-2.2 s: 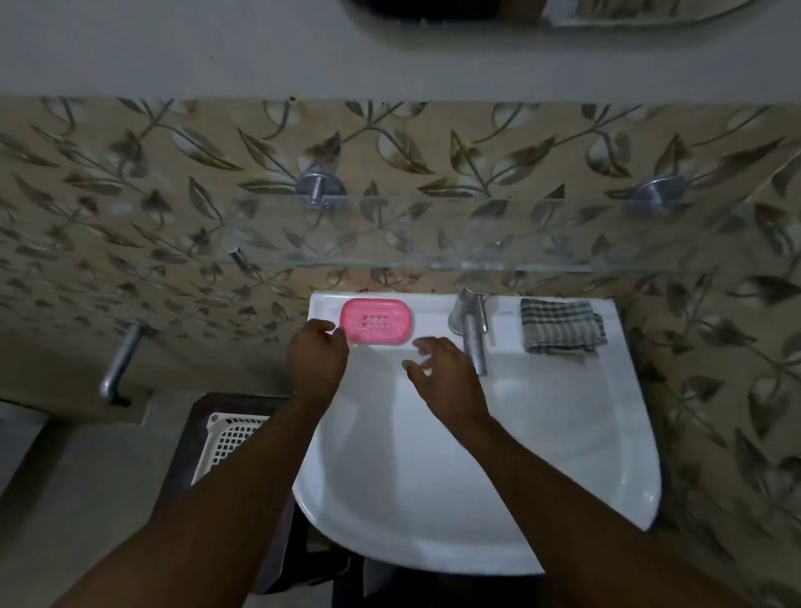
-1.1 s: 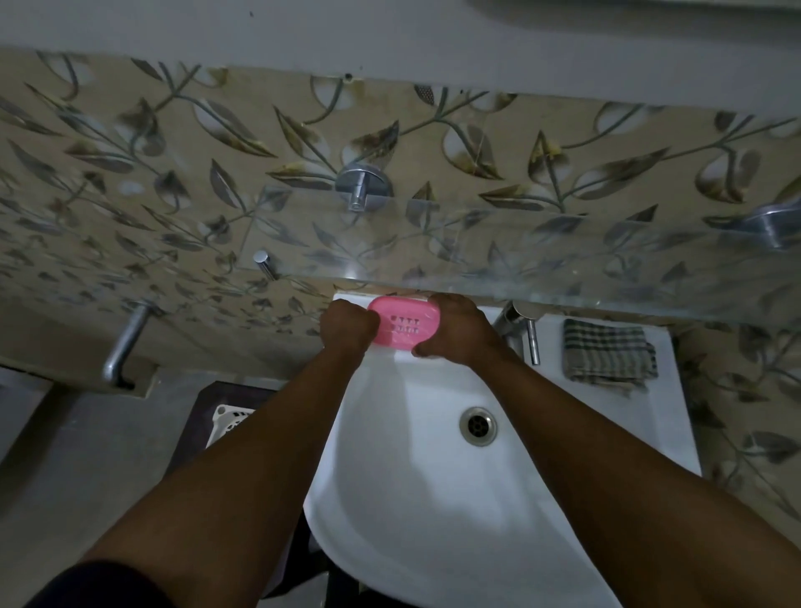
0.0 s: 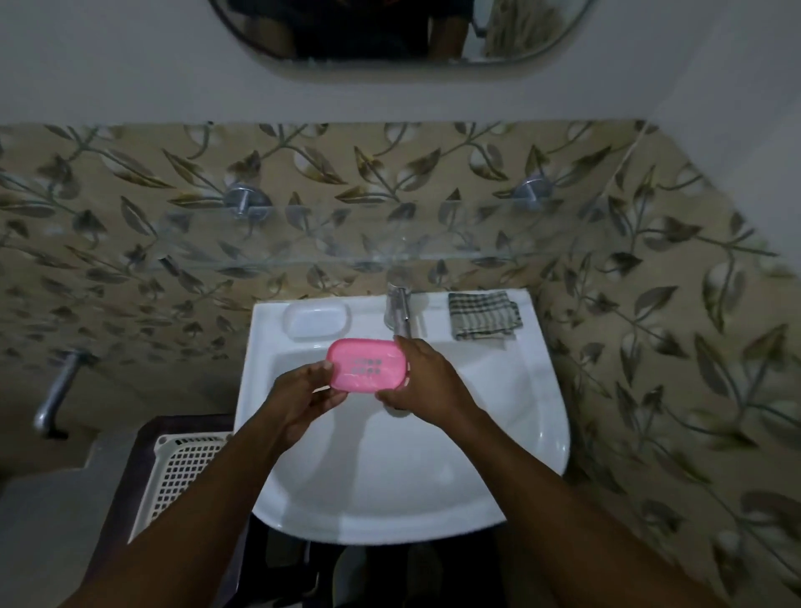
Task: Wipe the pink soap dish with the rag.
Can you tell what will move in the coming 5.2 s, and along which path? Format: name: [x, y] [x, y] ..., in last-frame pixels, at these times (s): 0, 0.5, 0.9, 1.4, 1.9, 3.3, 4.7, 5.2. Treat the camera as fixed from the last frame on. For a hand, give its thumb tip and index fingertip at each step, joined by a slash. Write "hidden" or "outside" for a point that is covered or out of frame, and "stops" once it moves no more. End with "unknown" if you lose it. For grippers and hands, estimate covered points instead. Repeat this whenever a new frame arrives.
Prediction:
pink plastic soap dish: [367, 365] [387, 352] [380, 347] [361, 346] [327, 373] [316, 393] [316, 389] [308, 373]
grey and white checked rag: [483, 315] [483, 315] [478, 311] [466, 342] [378, 382] [337, 392] [317, 438] [309, 436]
left hand: [335, 368]/[340, 366] [354, 352]/[360, 348] [346, 348]/[352, 348] [323, 338]/[326, 345] [306, 326]/[342, 329] [286, 299]/[360, 332] [308, 307]/[352, 356] [301, 295]/[343, 343]
right hand: [377, 397]/[392, 341] [475, 341]/[484, 317] [473, 327]/[467, 310] [471, 308]/[471, 307] [369, 341]/[364, 323] [314, 352]/[309, 335] [333, 456]/[297, 431] [317, 436]/[284, 417]

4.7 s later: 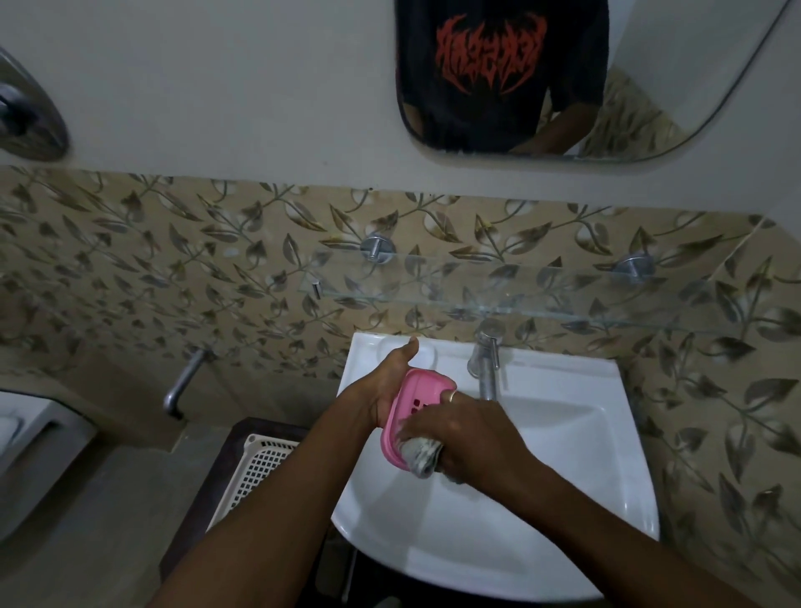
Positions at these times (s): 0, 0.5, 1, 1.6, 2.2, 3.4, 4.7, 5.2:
pink plastic soap dish: [414, 414] [411, 398] [423, 378] [436, 398] [426, 375] [432, 399] [433, 391] [414, 415]
grey and white checked rag: [422, 454] [416, 449] [441, 446] [449, 369] [436, 401] [445, 390] [477, 378] [445, 407]
left hand: [419, 340]/[449, 390] [415, 329]/[445, 377] [431, 330]/[440, 346] [432, 339]/[452, 351] [423, 325]/[437, 339] [421, 325]/[456, 348] [424, 321]/[444, 306] [435, 331]/[434, 296]
right hand: [432, 474]/[407, 443] [422, 451]/[397, 429] [430, 419]/[430, 395] [444, 372]/[457, 353] [423, 400]/[435, 382] [440, 378]/[447, 365] [474, 363]/[461, 332] [452, 397]/[422, 359]

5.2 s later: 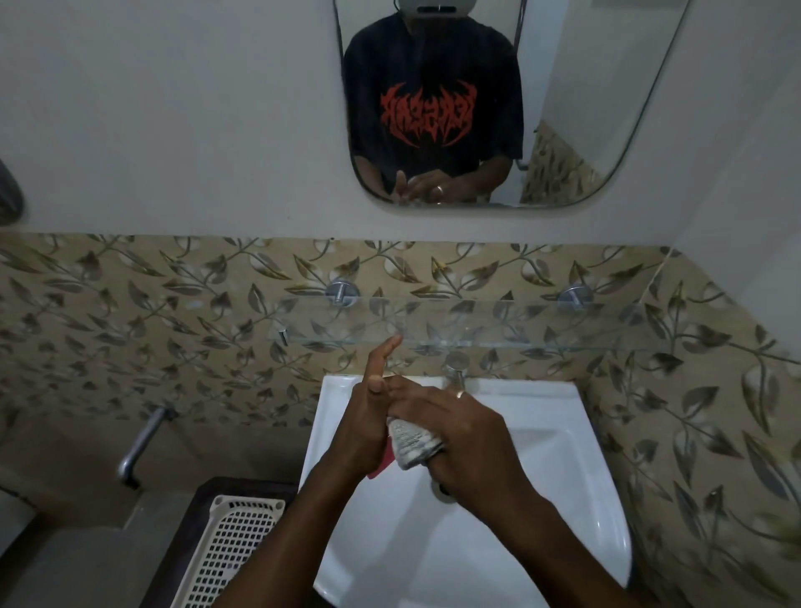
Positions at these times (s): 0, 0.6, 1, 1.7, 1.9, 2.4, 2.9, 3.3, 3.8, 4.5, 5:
pink plastic soap dish: [384, 454] [396, 431] [417, 425] [420, 395] [417, 392] [418, 365] [420, 357] [400, 351] [409, 330] [379, 314] [366, 313]
grey and white checked rag: [413, 443] [455, 419] [454, 447] [431, 429] [452, 406] [413, 401] [384, 409] [455, 379] [453, 325] [423, 323] [406, 328]
left hand: [397, 370]/[397, 336] [389, 370]/[397, 332] [452, 407]/[428, 367] [408, 391]/[417, 398] [401, 394]/[416, 391] [401, 366]/[406, 367] [397, 363]/[397, 362] [376, 356]/[385, 345] [436, 366]/[410, 294] [399, 317]/[415, 282] [405, 323]/[409, 306]
right hand: [419, 432]/[388, 398] [440, 393]/[422, 378] [434, 409]/[448, 390] [451, 405]/[429, 374] [469, 395]/[456, 360] [433, 385]/[411, 353] [413, 390]/[382, 359] [448, 353]/[457, 307] [452, 305]/[452, 278] [440, 322]/[416, 278] [409, 331]/[389, 276]

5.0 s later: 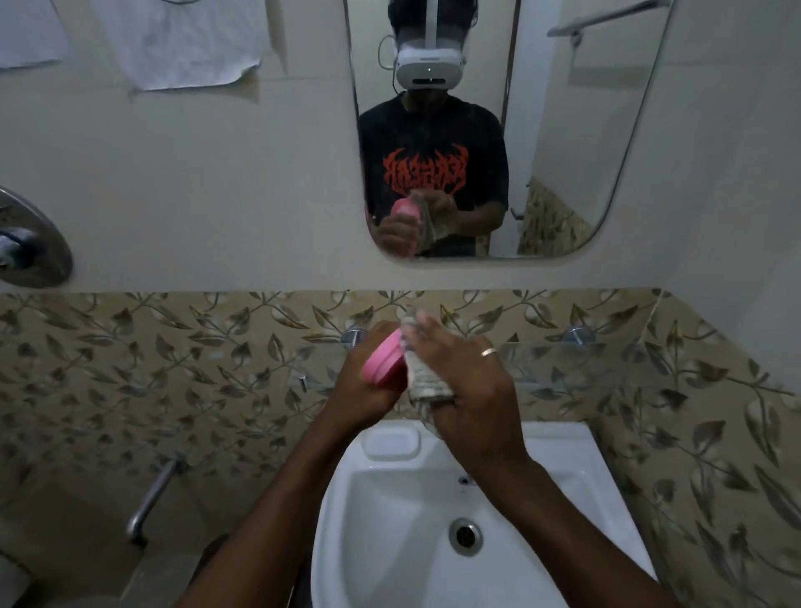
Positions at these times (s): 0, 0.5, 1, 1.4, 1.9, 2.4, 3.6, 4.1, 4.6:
pink plastic soap dish: [387, 357] [380, 363] [398, 396] [404, 433] [408, 457] [396, 487] [400, 475] [392, 470] [398, 477]
grey and white checked rag: [424, 370] [423, 380] [454, 442] [467, 487] [472, 478] [403, 506] [440, 500] stops
left hand: [422, 366]/[425, 350] [407, 368]/[411, 342] [411, 399]/[411, 376] [409, 433]/[392, 391] [371, 470]/[392, 434] [377, 502]/[380, 472] [373, 494]/[389, 463] [381, 476]/[384, 448] [372, 507]/[391, 450]
right hand: [426, 373]/[408, 323] [424, 376]/[400, 330] [451, 394]/[449, 392] [442, 440]/[450, 414] [454, 459]/[463, 423] [427, 504]/[397, 475] [440, 464]/[440, 434] [420, 477]/[425, 442] [432, 481]/[432, 439]

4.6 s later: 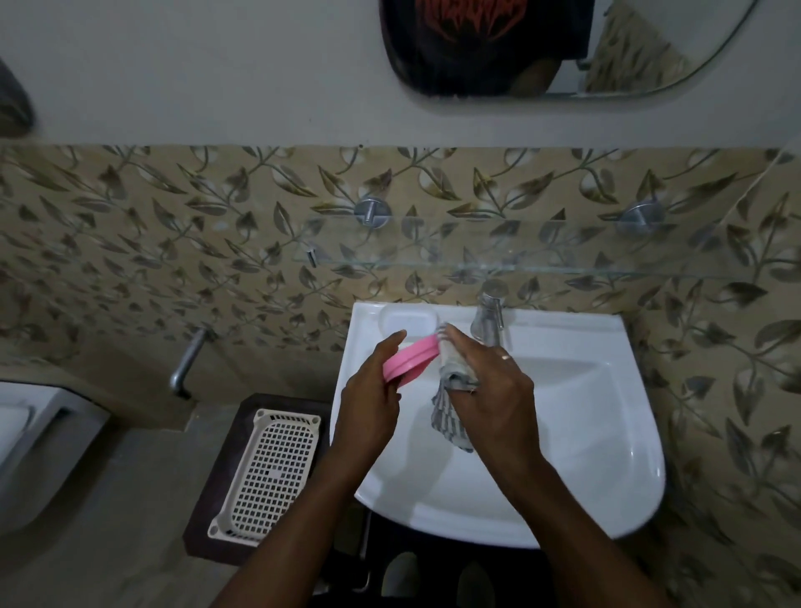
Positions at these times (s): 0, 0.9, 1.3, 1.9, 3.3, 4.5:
pink plastic soap dish: [413, 359] [444, 382] [432, 376] [411, 369] [444, 398] [442, 401]
grey and white checked rag: [454, 386] [481, 404] [473, 430] [466, 442] [439, 431] [466, 418]
left hand: [385, 384]/[406, 331] [441, 383]/[440, 338] [417, 367]/[432, 369] [372, 328]/[433, 337] [427, 350]/[467, 363] [433, 346]/[474, 370]
right hand: [449, 365]/[453, 323] [481, 385]/[474, 345] [471, 398]/[483, 374] [461, 438]/[460, 393] [437, 436]/[427, 403] [452, 382]/[454, 368]

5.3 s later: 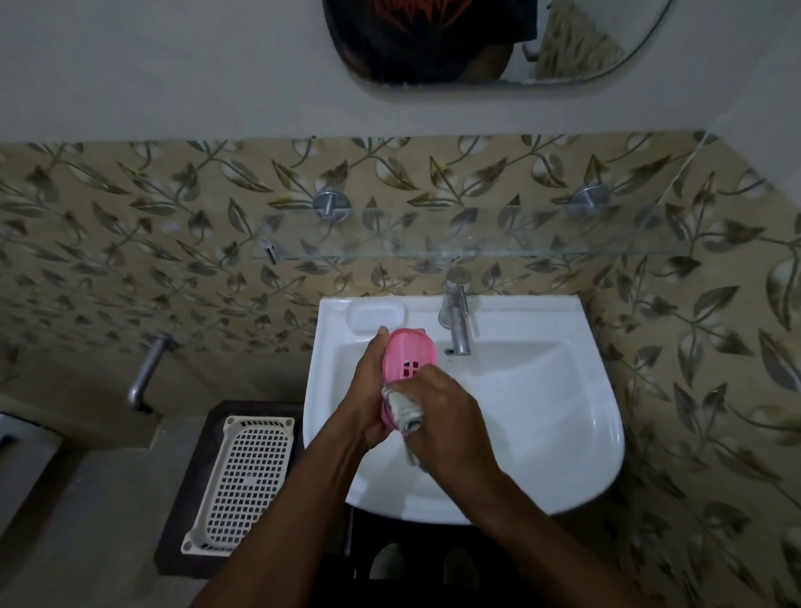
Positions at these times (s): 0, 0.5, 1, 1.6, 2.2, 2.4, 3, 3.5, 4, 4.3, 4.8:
pink plastic soap dish: [408, 372] [404, 369] [399, 371] [395, 362] [409, 363] [408, 362] [424, 343] [417, 345] [422, 361] [424, 359] [411, 342]
grey and white checked rag: [405, 416] [423, 408] [426, 429] [436, 411] [444, 399] [441, 403] [427, 409] [417, 396] [422, 361] [421, 383] [443, 397]
left hand: [389, 328]/[430, 350] [372, 329]/[436, 352] [368, 336]/[433, 347] [368, 326]/[423, 322] [391, 327]/[440, 336] [387, 319]/[438, 335] [408, 306]/[453, 336] [396, 301]/[444, 329] [405, 316]/[458, 336] [402, 316]/[453, 344] [377, 299]/[436, 318]
right hand: [400, 418]/[391, 390] [409, 386]/[413, 368] [396, 407]/[409, 397] [415, 388]/[431, 385] [427, 375]/[430, 359] [430, 402]/[429, 374] [418, 389]/[408, 357] [408, 397]/[404, 365] [420, 364]/[416, 336] [423, 381]/[404, 365] [432, 373]/[422, 358]

